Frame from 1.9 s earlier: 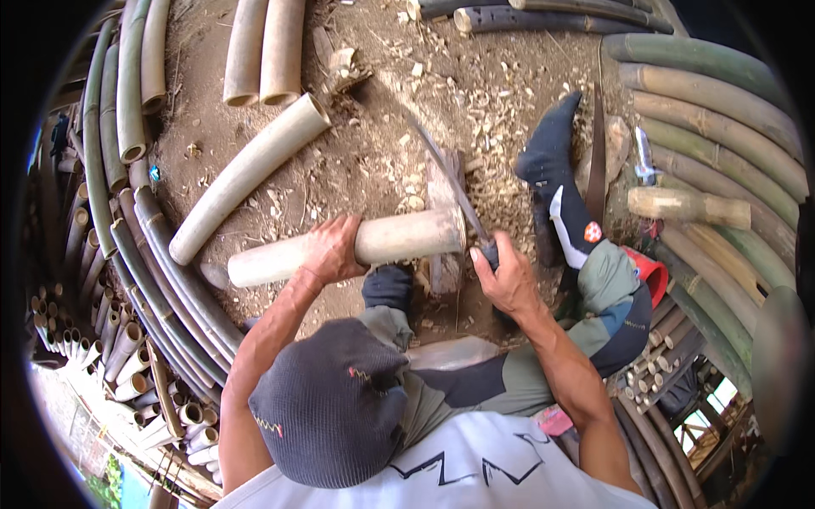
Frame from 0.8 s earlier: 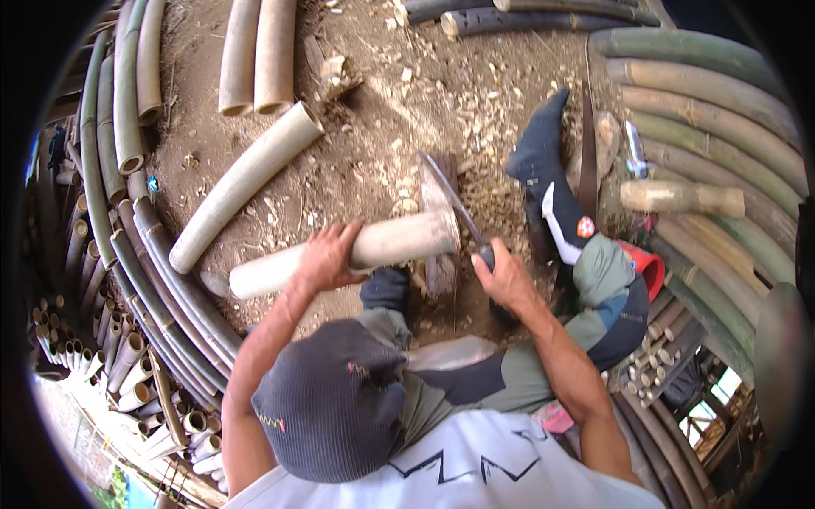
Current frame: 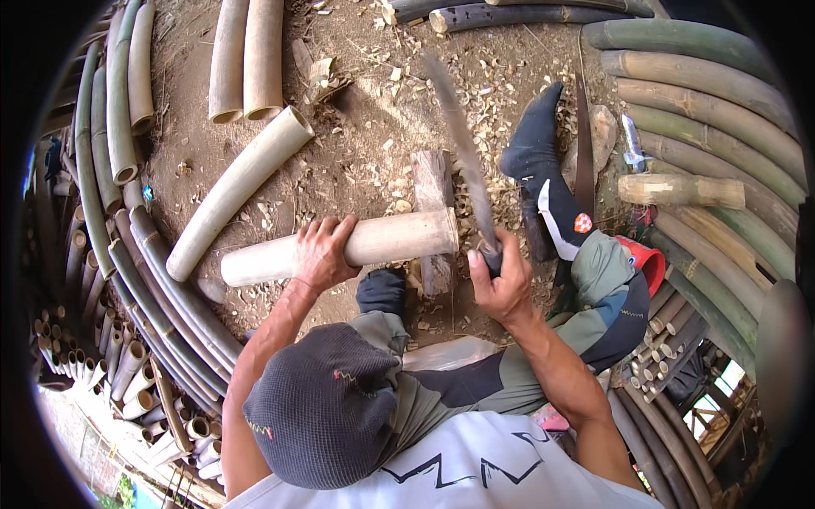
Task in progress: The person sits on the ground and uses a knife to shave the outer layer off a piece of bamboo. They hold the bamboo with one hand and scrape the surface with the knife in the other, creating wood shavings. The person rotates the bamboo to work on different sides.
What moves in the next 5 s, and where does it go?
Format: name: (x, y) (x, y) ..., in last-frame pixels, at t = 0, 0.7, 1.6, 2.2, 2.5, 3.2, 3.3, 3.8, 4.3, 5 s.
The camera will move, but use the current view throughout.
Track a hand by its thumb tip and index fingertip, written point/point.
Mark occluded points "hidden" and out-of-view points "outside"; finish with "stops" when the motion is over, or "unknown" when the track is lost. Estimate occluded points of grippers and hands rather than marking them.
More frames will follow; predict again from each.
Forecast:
pale cream bamboo tube: (340, 247) (342, 241) (301, 430) hidden hidden hidden hidden hidden hidden hidden
pale greenish bamboo tube: (236, 187) (236, 187) (228, 189) (331, 250) (338, 242) stops
long machete knife: (471, 172) (464, 185) (509, 210) (481, 188) (455, 206) (454, 211) (445, 189) (477, 154) (450, 206) (457, 208)
left hand: (355, 261)/(353, 214) (349, 261)/(344, 219) (278, 174)/(258, 137) (380, 265)/(393, 212) (387, 267)/(385, 208) (390, 260)/(385, 215) stops
right hand: (471, 253)/(486, 232) (478, 253)/(493, 243) (503, 262)/(510, 263) (490, 260)/(504, 241) (473, 256)/(486, 239) (464, 248)/(478, 230) stops

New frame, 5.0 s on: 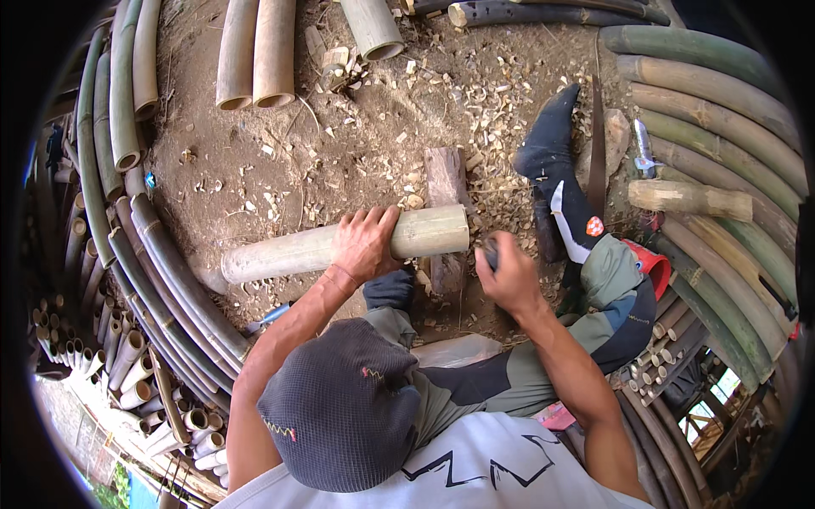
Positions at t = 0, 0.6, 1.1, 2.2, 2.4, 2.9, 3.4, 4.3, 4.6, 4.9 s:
long machete knife: (469, 211) (497, 190) (472, 193) (476, 165) (454, 203) (468, 163) (460, 212) (456, 188) (457, 205) (453, 206)
left hand: (398, 261)/(395, 209) (381, 269)/(389, 211) (373, 270)/(384, 217) (375, 269)/(373, 222) (375, 267)/(372, 224) (378, 268)/(372, 224) (360, 268)/(364, 214) (359, 264)/(360, 217) stops
right hand: (479, 255)/(496, 235) (489, 241)/(502, 236) (491, 255)/(503, 235) (473, 254)/(489, 238) (475, 255)/(488, 239) (470, 258)/(487, 236) (478, 261)/(492, 249) (476, 251)/(487, 233) stops

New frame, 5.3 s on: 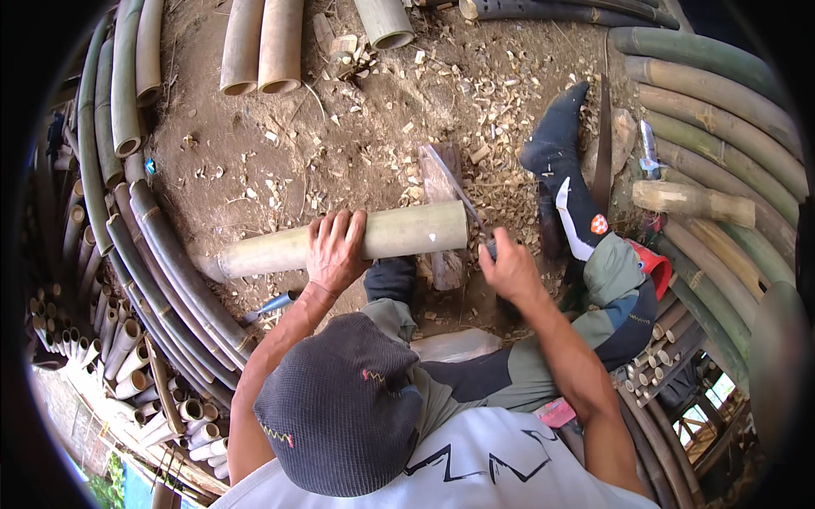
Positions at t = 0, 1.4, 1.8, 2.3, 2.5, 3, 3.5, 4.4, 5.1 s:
long machete knife: (463, 200) (480, 182) (479, 227) (470, 199) (481, 183) (472, 199) (474, 200) (468, 199) (475, 208)
right hand: (479, 244)/(492, 231) (480, 252)/(493, 238) (479, 254)/(494, 242) (483, 248)/(497, 241) (481, 247)/(495, 231) (484, 247)/(497, 238) (489, 250)/(502, 244) (486, 245)/(500, 234) (487, 249)/(502, 244)

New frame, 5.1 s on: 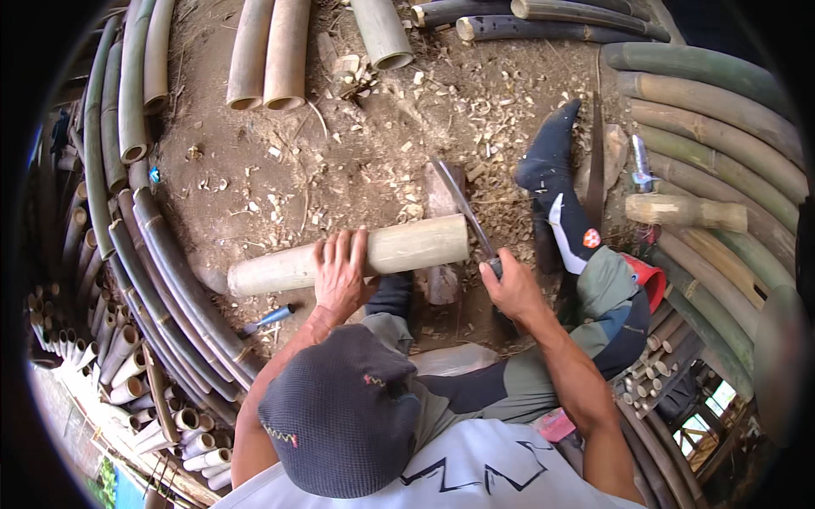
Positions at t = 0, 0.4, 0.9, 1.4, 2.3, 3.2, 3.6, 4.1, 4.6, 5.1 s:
pale greenish bamboo tube: (348, 256) (348, 251) (347, 252) (347, 250) (307, 245) (341, 251) (340, 254) (341, 252) (343, 259) (345, 261)
long machete knife: (470, 216) (469, 204) (474, 174) (475, 214) (488, 183) (474, 206) (452, 194) (454, 206) (452, 172) (465, 230)
left hand: (370, 270)/(360, 225) (369, 273)/(361, 224) (370, 272)/(360, 225) (370, 270)/(362, 221) (237, 250)/(263, 239) (377, 273)/(382, 222) (379, 277)/(377, 227) (377, 276)/(376, 229) (377, 270)/(376, 227) (375, 268)/(375, 226)
right hand: (482, 256)/(496, 251) (479, 255)/(492, 243) (479, 258)/(493, 243) (483, 253)/(496, 241) (437, 277)/(470, 240) (487, 269)/(499, 248) (467, 259)/(481, 239) stops

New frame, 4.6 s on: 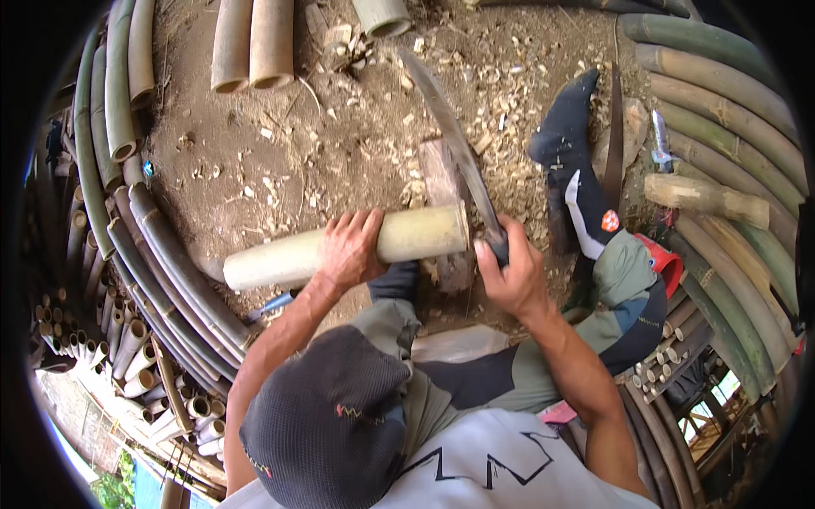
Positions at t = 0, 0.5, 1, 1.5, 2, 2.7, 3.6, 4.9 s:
long machete knife: (463, 157) (477, 219) (466, 202) (474, 173) (508, 149) (492, 144) (471, 194) (499, 172)
left hand: (382, 258)/(381, 213) (380, 256)/(380, 213) (379, 258)/(380, 211) (370, 253)/(372, 208) (376, 253)/(371, 208) (377, 253)/(369, 207) (373, 253)/(371, 212) (367, 249)/(377, 202)

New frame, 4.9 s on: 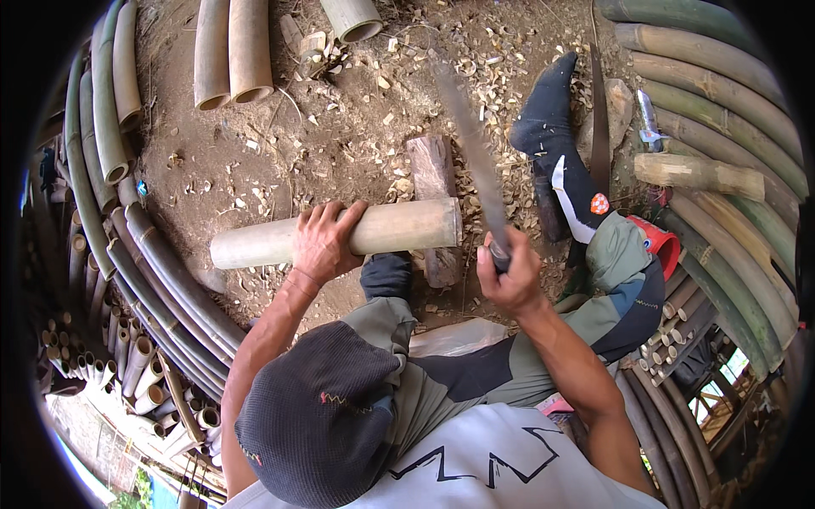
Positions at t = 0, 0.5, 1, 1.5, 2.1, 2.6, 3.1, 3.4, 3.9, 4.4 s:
long machete knife: (478, 163) (453, 195) (469, 149) (451, 178) (447, 192) (453, 185) (459, 150) (458, 187) (450, 157) (468, 193)
left hand: (357, 250)/(362, 203) (362, 250)/(361, 204) (360, 248)/(359, 209) (353, 262)/(358, 203) (357, 263)/(357, 210) (359, 254)/(354, 202) (358, 259)/(354, 215) (359, 267)/(358, 210) (351, 254)/(348, 210) (354, 255)/(350, 209)

